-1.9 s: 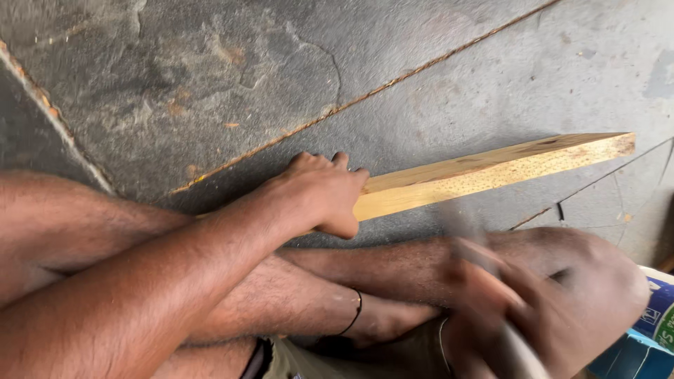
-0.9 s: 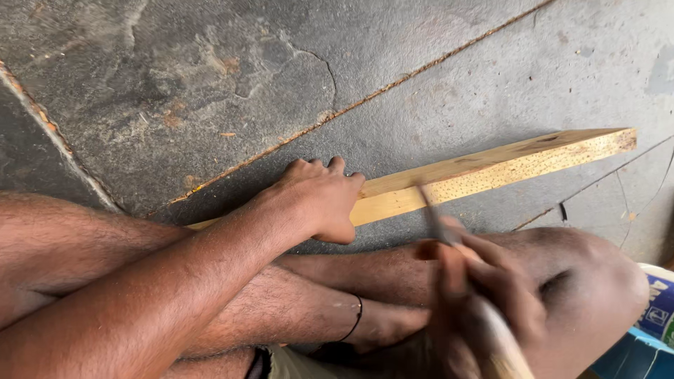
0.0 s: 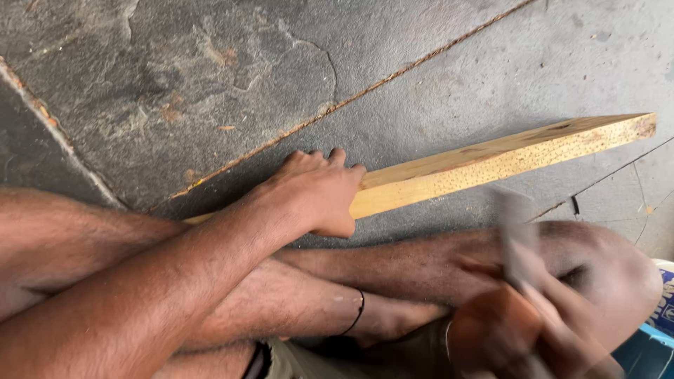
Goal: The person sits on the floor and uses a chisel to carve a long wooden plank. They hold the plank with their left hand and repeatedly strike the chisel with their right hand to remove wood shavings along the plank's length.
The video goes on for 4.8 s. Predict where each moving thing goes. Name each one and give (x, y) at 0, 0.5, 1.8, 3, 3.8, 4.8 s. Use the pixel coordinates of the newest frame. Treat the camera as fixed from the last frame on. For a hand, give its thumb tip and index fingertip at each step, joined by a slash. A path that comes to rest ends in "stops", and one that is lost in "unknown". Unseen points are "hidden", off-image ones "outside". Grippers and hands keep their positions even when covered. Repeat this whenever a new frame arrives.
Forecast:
wooden-handled chisel: (553, 342) (471, 315) (548, 363) (555, 353) (543, 356) (518, 326)
left hand: (331, 223)/(348, 182) (328, 232)/(349, 179) (333, 236)/(348, 176) (332, 236)/(344, 181) (334, 231)/(353, 165) (341, 231)/(345, 190)
right hand: (436, 241)/(445, 242) (452, 252)/(453, 239) (533, 283)/(542, 261) (477, 257)/(487, 255) (464, 243)/(475, 245) (495, 253)/(502, 251)

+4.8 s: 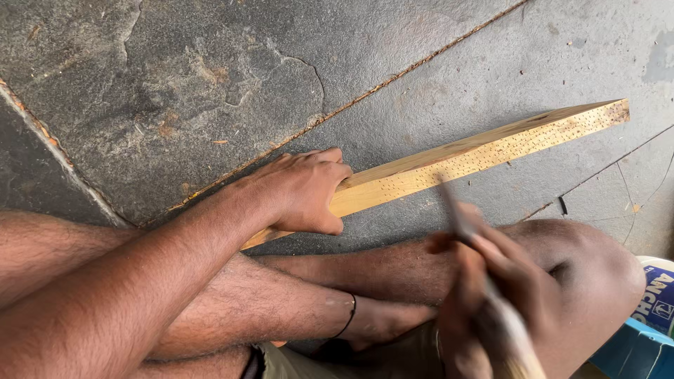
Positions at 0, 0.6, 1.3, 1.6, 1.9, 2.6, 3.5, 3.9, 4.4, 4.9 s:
wooden-handled chisel: (495, 314) (462, 299) (499, 303) (524, 339) (482, 307) (481, 297) (512, 315) (515, 315) (484, 284) (498, 270)
right hand: (470, 243)/(479, 242) (432, 231)/(440, 236) (447, 237)/(452, 238) (470, 228)/(464, 216) (442, 243)/(449, 242) (464, 239)/(469, 234) (442, 228)/(453, 226) (448, 224)/(457, 225) (451, 219)/(458, 222) (455, 212)/(464, 213)

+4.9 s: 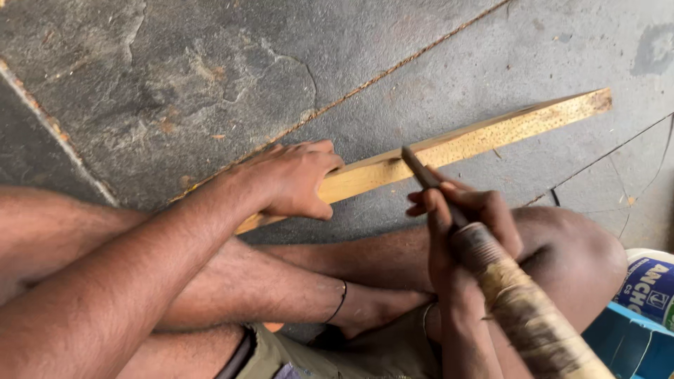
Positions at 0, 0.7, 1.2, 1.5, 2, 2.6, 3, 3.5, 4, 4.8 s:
long pale wooden plank: (358, 179) (403, 164) (400, 174) (373, 181) (389, 182) (388, 180) (382, 181) (382, 183) (385, 178) (390, 175)
wooden-handled chisel: (476, 246) (550, 274) (511, 275) (466, 265) (523, 295) (479, 279) (456, 272) (453, 267) (479, 281) (505, 301)
left hand: (325, 217)/(334, 179) (374, 187)/(376, 171) (377, 195)/(381, 175) (340, 232)/(350, 177) (345, 211)/(361, 175) (348, 211)/(364, 175) (350, 210)/(366, 170) (347, 213)/(362, 173) (345, 211)/(364, 170) (349, 206)/(368, 169)
right hand: (434, 193)/(444, 195) (511, 223)/(536, 208) (480, 217)/(487, 230) (426, 223)/(442, 220) (422, 215)/(440, 221) (423, 209)/(440, 213) (427, 209)/(440, 213) (427, 205)/(440, 208) (444, 210)/(452, 206) (433, 206)/(441, 214)

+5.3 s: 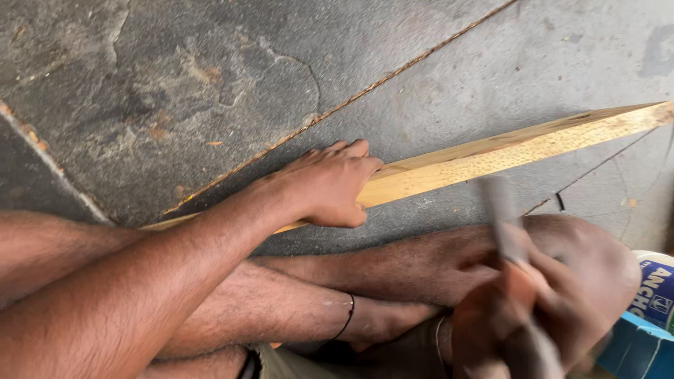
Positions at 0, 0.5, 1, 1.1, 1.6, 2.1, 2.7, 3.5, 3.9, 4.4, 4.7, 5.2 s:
long pale wooden plank: (394, 182) (382, 189) (386, 184) (387, 185) (385, 186) (387, 184) (386, 184) (387, 179) stops
wooden-handled chisel: (529, 342) (478, 299) (516, 317) (549, 348) (481, 292) (494, 295) (481, 289) (490, 282) (485, 289) (526, 321) (500, 298) (553, 347)
left hand: (352, 216)/(368, 177) (351, 219)/(373, 167) (348, 220)/(365, 171) (348, 220)/(368, 171) (352, 220)/(373, 170) (347, 218)/(367, 171) (346, 218)/(369, 164) (351, 213)/(372, 160) (350, 214)/(369, 160) stops
right hand: (444, 233)/(449, 234) (455, 241)/(461, 246) (476, 226)/(478, 212) (546, 257)/(547, 238) (463, 234)/(467, 239) (461, 209)/(462, 217) (462, 226)/(471, 233) (459, 227)/(463, 234) (462, 228)/(465, 234) (500, 241)/(493, 241) (476, 228)/(476, 233) (469, 237)/(469, 244)

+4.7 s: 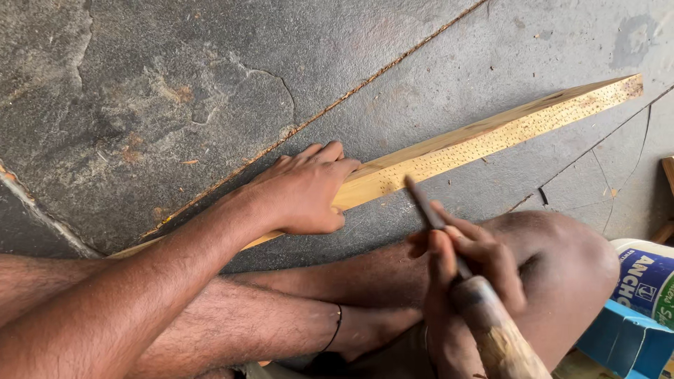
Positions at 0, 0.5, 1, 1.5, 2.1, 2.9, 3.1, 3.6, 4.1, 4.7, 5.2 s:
wooden-handled chisel: (479, 300) (536, 347) (469, 281) (478, 280) (478, 269) (480, 276) (497, 297) (524, 329) (478, 287) (543, 328) (482, 267)
right hand: (452, 230)/(455, 234) (448, 239)/(451, 245) (434, 223)/(439, 224) (460, 220)/(474, 217) (436, 215)/(444, 216) (439, 211)/(447, 216) (468, 216)/(479, 215) (500, 260)/(510, 243) (442, 221)/(452, 225) (449, 219)/(453, 220) (452, 202)/(451, 206)

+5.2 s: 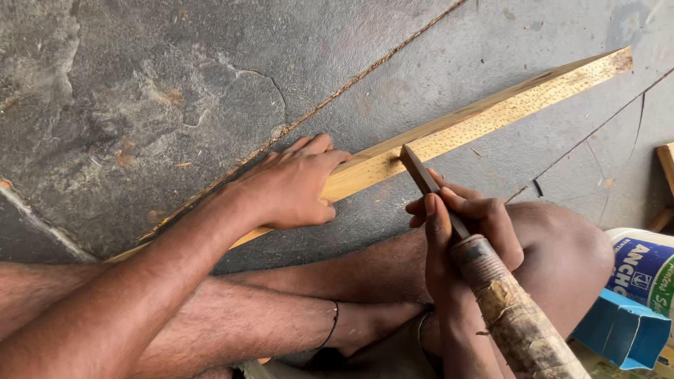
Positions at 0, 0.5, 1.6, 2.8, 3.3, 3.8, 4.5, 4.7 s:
long pale wooden plank: (356, 174) (357, 171) (336, 169) (340, 147) (342, 142) (315, 183) (327, 189) (323, 186)
wooden-handled chisel: (478, 260) (495, 271) (534, 277) (572, 238) (498, 250) (515, 283) (460, 270) (462, 267)
left hand: (325, 214)/(344, 152) (328, 213)/(344, 151) (320, 195)/(355, 143) (309, 212)/(318, 155) (282, 187)/(298, 136) (318, 214)/(301, 175) (321, 221)/(307, 184) (318, 216)/(311, 174)
right hand: (446, 194)/(447, 198) (434, 189)/(441, 188) (515, 226)/(515, 223) (560, 196)/(572, 181) (466, 200)/(481, 187) (472, 232)/(483, 238) (430, 225)/(436, 234) (436, 241)/(443, 241)

